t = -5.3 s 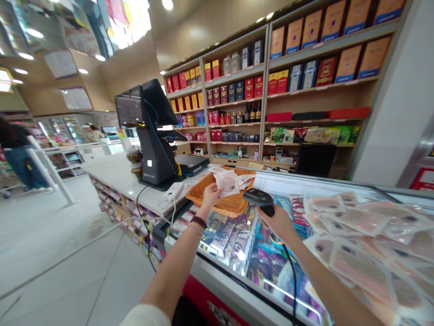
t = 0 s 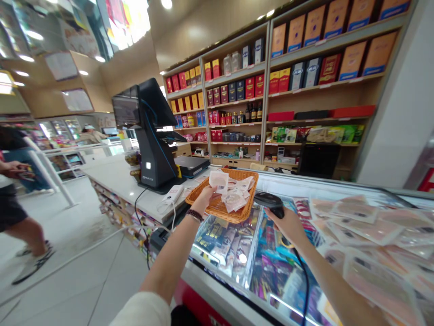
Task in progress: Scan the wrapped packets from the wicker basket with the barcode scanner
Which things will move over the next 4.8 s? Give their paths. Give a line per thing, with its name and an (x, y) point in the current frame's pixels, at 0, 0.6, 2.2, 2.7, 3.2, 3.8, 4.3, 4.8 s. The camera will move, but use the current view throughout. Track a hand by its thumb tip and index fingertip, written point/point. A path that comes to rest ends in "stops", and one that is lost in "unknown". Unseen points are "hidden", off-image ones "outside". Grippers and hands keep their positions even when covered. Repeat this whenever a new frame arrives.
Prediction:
black handheld barcode scanner: (271, 202) (269, 203) outside (358, 193) (266, 201) (263, 205) (262, 204) (271, 203)
white-edged wrapped packet: (218, 181) (235, 180) (337, 209) hidden hidden hidden hidden hidden
left hand: (221, 185)/(220, 186) (230, 186)/(227, 184) (353, 229)/(364, 216) (239, 195)/(238, 189) unknown
right hand: (266, 209)/(271, 217) (264, 211)/(270, 220) outside (344, 198)/(347, 211) (261, 206)/(266, 215) (257, 212)/(263, 220) (258, 211)/(264, 221) (266, 211)/(271, 220)

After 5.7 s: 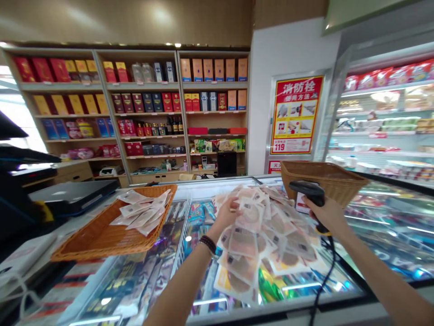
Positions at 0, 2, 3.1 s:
black handheld barcode scanner: hidden (186, 214) (166, 213)
white-edged wrapped packet: hidden (140, 217) (140, 207)
left hand: (242, 212)/(239, 199) (147, 220)/(143, 217) (144, 216)/(135, 217)

